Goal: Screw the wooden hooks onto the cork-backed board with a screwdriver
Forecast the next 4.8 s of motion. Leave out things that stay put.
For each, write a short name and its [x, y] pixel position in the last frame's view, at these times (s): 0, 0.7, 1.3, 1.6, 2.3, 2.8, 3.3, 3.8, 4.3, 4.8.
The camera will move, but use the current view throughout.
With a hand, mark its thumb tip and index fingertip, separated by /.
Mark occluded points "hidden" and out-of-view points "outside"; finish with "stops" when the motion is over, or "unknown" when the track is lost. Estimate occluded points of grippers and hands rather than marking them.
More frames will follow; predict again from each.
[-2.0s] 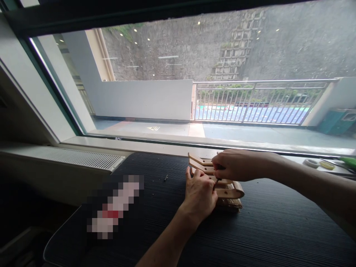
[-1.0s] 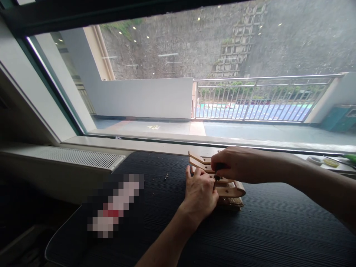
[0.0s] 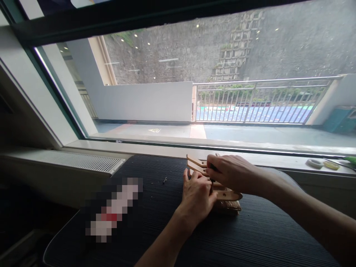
black and red screwdriver: [213, 178] [219, 174] [219, 175] [219, 174] [220, 175] [218, 173] [220, 174] [219, 172] [220, 173] [223, 174]
left hand: [217, 192]/[215, 193] [216, 191]/[216, 193] [219, 191]/[220, 188] [218, 191]/[220, 185] [218, 190]/[221, 183] [218, 190]/[219, 187] [218, 191]/[216, 195] [217, 191]/[218, 192] stops
right hand: [208, 169]/[214, 172] [216, 165]/[209, 163] [215, 172]/[208, 168] [218, 174]/[207, 165] [217, 175]/[209, 168] [212, 172]/[213, 167] [215, 168]/[215, 166] [216, 172]/[213, 168] [221, 173]/[210, 166] [224, 171]/[216, 166]

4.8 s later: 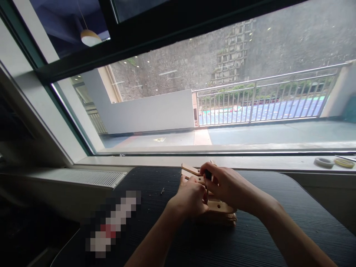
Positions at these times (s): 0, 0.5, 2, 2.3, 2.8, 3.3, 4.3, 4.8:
black and red screwdriver: [207, 182] [207, 187] [203, 184] [200, 183] [204, 181] stops
left hand: [208, 206]/[208, 201] [202, 194]/[204, 192] [207, 203]/[205, 205] [208, 204]/[207, 203] [210, 205]/[210, 202] [210, 198]/[209, 198] [207, 201]/[207, 204] [209, 203]/[206, 204]
right hand: [208, 180]/[201, 176] [206, 181]/[202, 181] [201, 183]/[197, 180] [199, 182]/[192, 180] [203, 180]/[197, 178] [206, 184]/[195, 175] [200, 178]/[199, 176] [202, 178]/[200, 176]

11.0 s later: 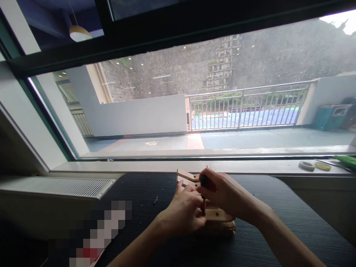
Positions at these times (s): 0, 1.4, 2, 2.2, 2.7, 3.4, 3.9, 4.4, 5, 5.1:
left hand: [205, 218]/[206, 218] [205, 213]/[207, 215] [204, 213]/[210, 212] [204, 213]/[206, 217] stops
right hand: [200, 187]/[201, 186] [203, 195]/[194, 185] [202, 192]/[190, 179] [203, 189]/[194, 187] [204, 190]/[193, 182] [206, 190]/[195, 184] [207, 190]/[196, 184] [201, 190]/[198, 185] [203, 184]/[197, 184] [203, 183]/[197, 184]

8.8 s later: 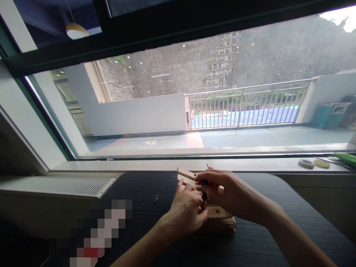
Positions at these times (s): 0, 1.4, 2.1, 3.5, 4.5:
left hand: [208, 210]/[210, 212] [207, 211]/[208, 213] [207, 211]/[212, 208] [213, 219]/[214, 203] [211, 219]/[210, 213]

